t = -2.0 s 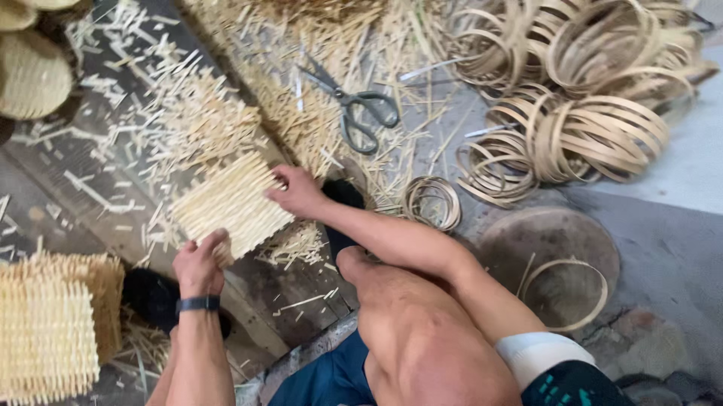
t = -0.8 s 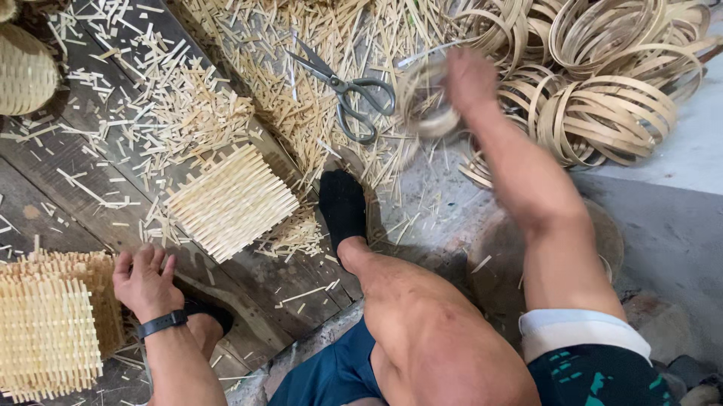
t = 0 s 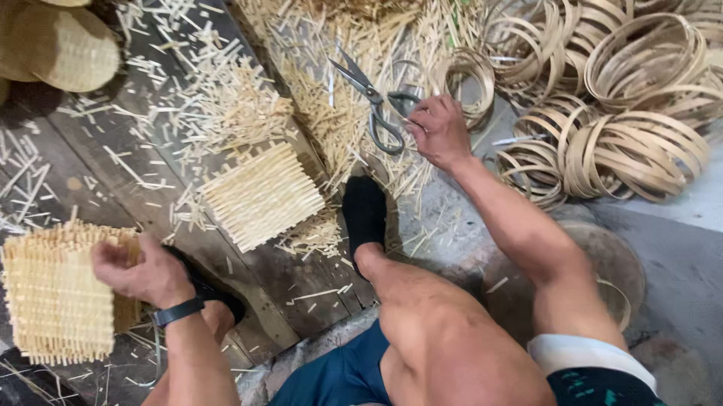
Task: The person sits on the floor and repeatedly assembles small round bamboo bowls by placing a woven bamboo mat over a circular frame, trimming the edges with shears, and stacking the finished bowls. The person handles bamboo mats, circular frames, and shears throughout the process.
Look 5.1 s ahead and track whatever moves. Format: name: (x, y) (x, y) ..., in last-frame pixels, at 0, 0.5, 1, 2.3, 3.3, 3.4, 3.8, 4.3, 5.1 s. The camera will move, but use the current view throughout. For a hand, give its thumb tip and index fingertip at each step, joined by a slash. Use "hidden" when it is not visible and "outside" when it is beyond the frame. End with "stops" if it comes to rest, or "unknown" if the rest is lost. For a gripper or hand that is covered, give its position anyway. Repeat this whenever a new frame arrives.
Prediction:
thin bamboo ring: (409, 122) (316, 272) (285, 303) (251, 237) (263, 192) (265, 192) (263, 190) (266, 191) (258, 194)
left hand: (146, 238)/(103, 237) (246, 239)/(262, 225) (167, 232)/(231, 270) (196, 206)/(206, 233) (231, 206)/(224, 202) (231, 205)/(223, 202) (230, 204)/(223, 200) (235, 207)/(226, 204) (236, 167)/(229, 160)
right hand: (409, 127)/(411, 121) (276, 237)/(260, 227) (231, 285)/(212, 282) (248, 189)/(273, 206) (293, 174)/(296, 166) (293, 174)/(296, 167) (291, 173)/(294, 167) (295, 174)/(300, 168) (281, 207)/(289, 223)

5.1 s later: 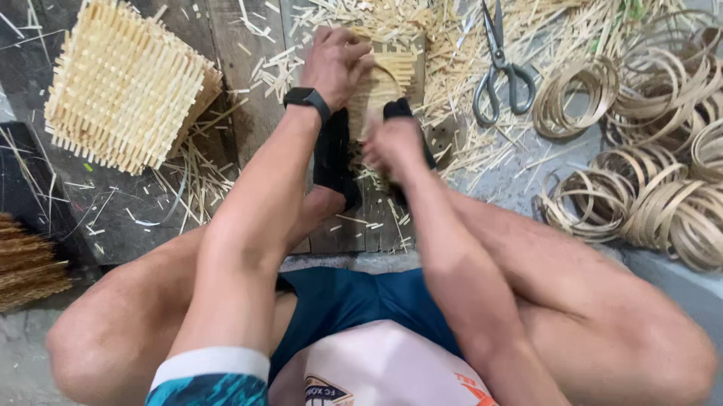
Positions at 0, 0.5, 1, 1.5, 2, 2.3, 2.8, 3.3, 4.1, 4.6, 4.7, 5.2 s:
metal shears: (500, 68) (500, 68) (500, 68) (500, 68) (500, 68) (500, 68) (500, 68) (500, 68) (482, 87) (466, 127) (457, 123) (444, 109)
woven bamboo mat: (375, 90) (380, 105) (382, 108) (384, 99) (388, 113) (383, 113) (373, 115) (377, 126) (426, 73) (431, 85) (431, 90) (415, 42)
thin bamboo ring: (368, 99) (371, 110) (372, 110) (372, 109) (376, 118) (370, 121) (363, 124) (368, 120) hidden hidden hidden hidden
round wooden mold with block handle: hidden hidden hidden hidden hidden hidden hidden hidden (371, 94) (384, 96) (386, 98) (395, 99)
left hand: (367, 60)/(364, 50) (366, 69)/(365, 63) (367, 68)/(365, 63) (365, 68)/(363, 70) (374, 74)/(364, 80) (366, 72)/(358, 70) (334, 111)/(330, 117) (343, 95)/(319, 70) (384, 116)/(360, 68) (388, 121)/(407, 76) (388, 127)/(397, 77) (399, 127)/(391, 79)
right hand: (374, 126)/(372, 145) (364, 141)/(363, 150) (366, 141)/(370, 140) (366, 142)/(361, 155) (403, 93)/(407, 108) (403, 76)/(411, 85) (339, 82)/(360, 86) (445, 15)/(462, 6) (483, 127)/(502, 107) (454, 137)/(475, 141) (451, 134)/(474, 132) (462, 122)/(478, 109)

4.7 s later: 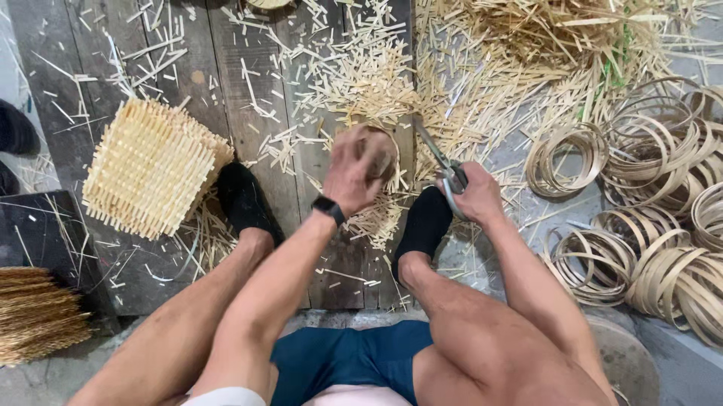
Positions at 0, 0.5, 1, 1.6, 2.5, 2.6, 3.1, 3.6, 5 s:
metal shears: (447, 169) (436, 154) (439, 154) (436, 154) (432, 156) (439, 154) (435, 156) (431, 154) (478, 131)
woven bamboo mat: (394, 167) (372, 128) (373, 125) (371, 130) (379, 133) (384, 131) (378, 135) (379, 141) (388, 169)
round wooden mold with block handle: (371, 155) (379, 156) (375, 153) (378, 157) (380, 161) (381, 160) (379, 162) (386, 166) (388, 190)
left hand: (376, 180)/(379, 138) (386, 180)/(373, 140) (388, 169)/(361, 138) (375, 180)/(386, 150) (378, 186)/(374, 144) (376, 188)/(378, 144) (384, 183)/(367, 142) (375, 189)/(391, 152) (374, 178)/(376, 161)
right hand: (438, 184)/(462, 181) (451, 170)/(466, 156) (457, 166)/(471, 152) (454, 163)/(467, 152) (449, 167)/(464, 152) (451, 166)/(470, 157) (448, 167)/(464, 153) (449, 169)/(468, 152) (405, 174)/(407, 162)

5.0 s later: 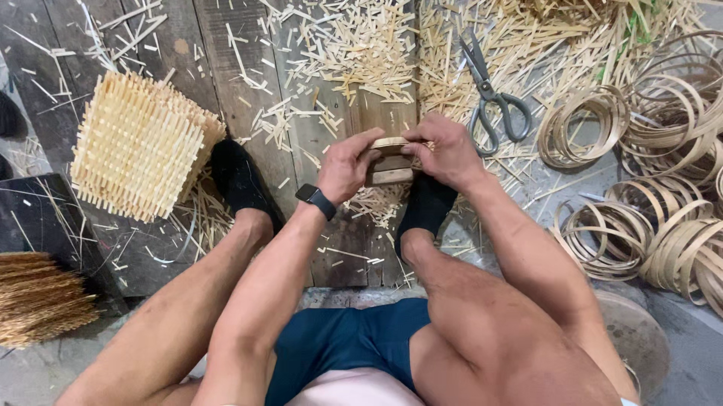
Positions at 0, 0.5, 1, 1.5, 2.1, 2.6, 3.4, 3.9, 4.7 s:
woven bamboo mat: (389, 143) (375, 148) (374, 140) (369, 141) (366, 129) (373, 113) (330, 139) hidden hidden
thin bamboo ring: (389, 144) (375, 151) (374, 144) (369, 141) (369, 133) (353, 135) (330, 139) hidden hidden
round wooden mold with block handle: (390, 167) (376, 167) (373, 162) (369, 137) (382, 145) (382, 130) (411, 132) (397, 139) (374, 121)
left hand: (375, 153)/(377, 135) (357, 163)/(359, 130) (346, 166)/(351, 138) (360, 164)/(368, 155) (356, 164)/(354, 138) (359, 104)/(361, 103) (316, 91)/(322, 93) (369, 122)/(384, 145) (194, 164)/(155, 139)
right hand: (407, 149)/(409, 136) (409, 154)/(408, 141) (407, 150)/(406, 145) (394, 154)/(400, 154) (397, 143)/(405, 140) (368, 144)/(389, 136) (422, 134)/(425, 130) (418, 141)/(408, 130) (406, 134)/(401, 138)

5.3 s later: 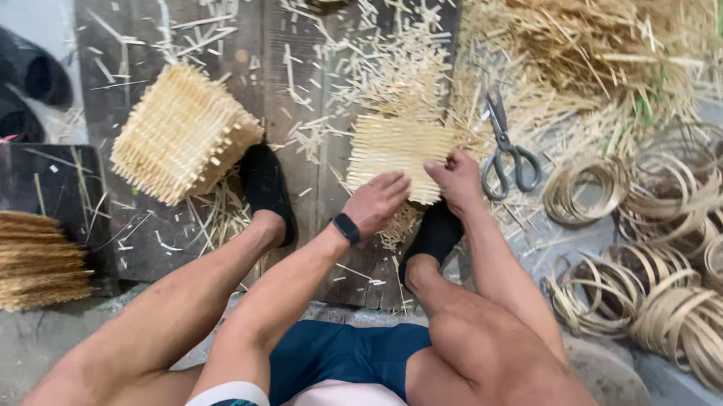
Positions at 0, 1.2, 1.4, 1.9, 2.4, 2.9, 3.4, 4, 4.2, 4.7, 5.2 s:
thin bamboo ring: hidden hidden hidden hidden hidden (600, 203) (475, 246) (421, 251) (414, 202) (398, 179) (397, 154)
left hand: (393, 215)/(411, 189) (372, 184)/(363, 184) (376, 190)/(375, 192) (372, 192)/(373, 193) (382, 196)/(384, 199) (439, 236)/(430, 219) (450, 173)/(463, 177) (380, 130)/(390, 191) (395, 143)/(407, 151) (382, 126)/(370, 142) (361, 135)/(360, 124)
right hand: (429, 160)/(434, 156) (414, 158)/(422, 153) (413, 161)/(423, 154) (539, 164)/(546, 164) (556, 203)/(564, 201) (563, 231)/(559, 208) (472, 217)/(485, 194) (403, 191)/(394, 182) (402, 160)/(416, 139) (443, 137)/(446, 166) (434, 151)/(441, 140)

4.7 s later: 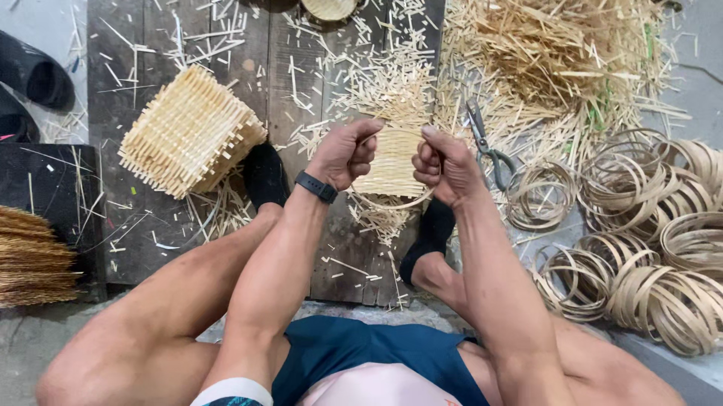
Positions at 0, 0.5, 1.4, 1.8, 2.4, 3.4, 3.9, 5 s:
metal shears: (485, 149) (485, 149) (485, 149) (485, 149) (485, 149) (485, 149) (485, 149) (452, 168)
round wooden mold with block handle: hidden hidden hidden hidden hidden hidden (396, 124) (394, 147)
woven bamboo mat: (390, 162) (390, 162) (390, 162) (390, 162) (390, 162) (386, 159) (409, 138) (403, 117)
thin bamboo ring: (392, 168) (386, 153) (379, 154) (378, 156) (380, 156) (382, 162) hidden hidden
left hand: (377, 122)/(367, 135) (355, 135)/(353, 127) (350, 148)/(344, 145) (348, 145)/(343, 145) (376, 126)/(374, 120) (378, 127)/(375, 132) (380, 145)/(379, 140) (398, 174)/(390, 125)
right hand: (430, 130)/(433, 155) (418, 151)/(423, 142) (411, 147)/(413, 144) (409, 149)/(411, 148) (382, 176)/(383, 191) (404, 145)/(407, 149) (547, 143)/(556, 141) (452, 185)/(473, 172)

